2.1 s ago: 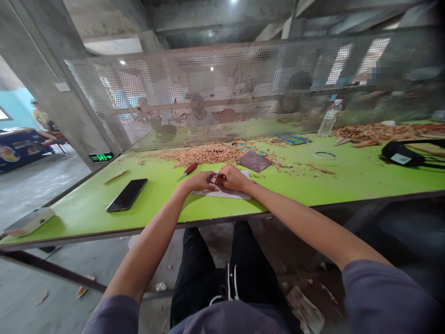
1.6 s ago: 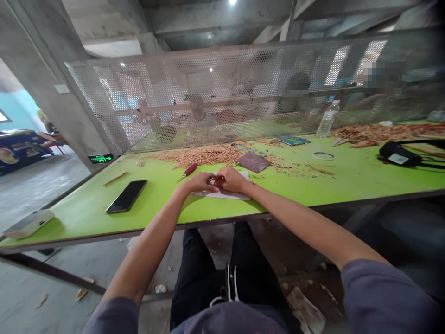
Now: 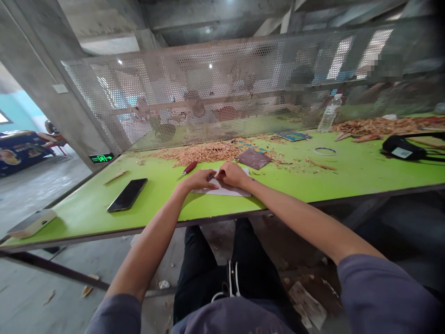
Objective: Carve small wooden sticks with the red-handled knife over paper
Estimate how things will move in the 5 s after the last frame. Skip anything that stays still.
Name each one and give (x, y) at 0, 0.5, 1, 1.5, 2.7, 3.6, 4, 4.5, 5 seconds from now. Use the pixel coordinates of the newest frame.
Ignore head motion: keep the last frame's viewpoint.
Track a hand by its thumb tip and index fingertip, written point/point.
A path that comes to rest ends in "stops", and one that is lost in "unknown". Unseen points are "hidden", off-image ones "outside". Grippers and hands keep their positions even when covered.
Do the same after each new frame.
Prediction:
left hand: (219, 189)/(218, 178) (219, 189)/(217, 178) (218, 189)/(217, 177) (219, 188)/(218, 177) (219, 188)/(218, 176) (219, 189)/(217, 178) (219, 189)/(217, 177) (219, 188)/(217, 177) (218, 176)/(217, 174)

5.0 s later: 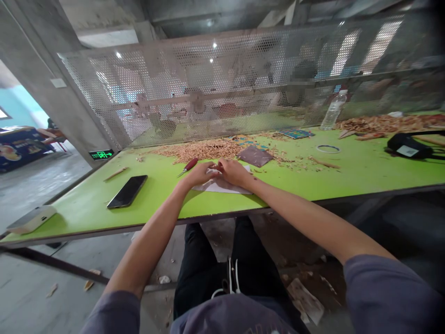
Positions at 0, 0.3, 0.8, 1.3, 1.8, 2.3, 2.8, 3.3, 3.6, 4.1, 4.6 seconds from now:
left hand: (218, 173)/(217, 170) (216, 166)/(214, 172) (214, 168)/(212, 173) (209, 162)/(210, 172) (211, 161)/(210, 168) (209, 160)/(209, 167) (207, 163)/(209, 167) (208, 173)/(211, 170) (212, 178)/(213, 173) (211, 179)/(213, 173) (216, 183)/(214, 174)
right hand: (219, 168)/(218, 166) (218, 169)/(217, 170) (219, 169)/(217, 171) (217, 170)/(215, 167) (222, 170)/(216, 166) (221, 167)/(215, 160) (219, 168)/(216, 169) (223, 175)/(220, 176) stops

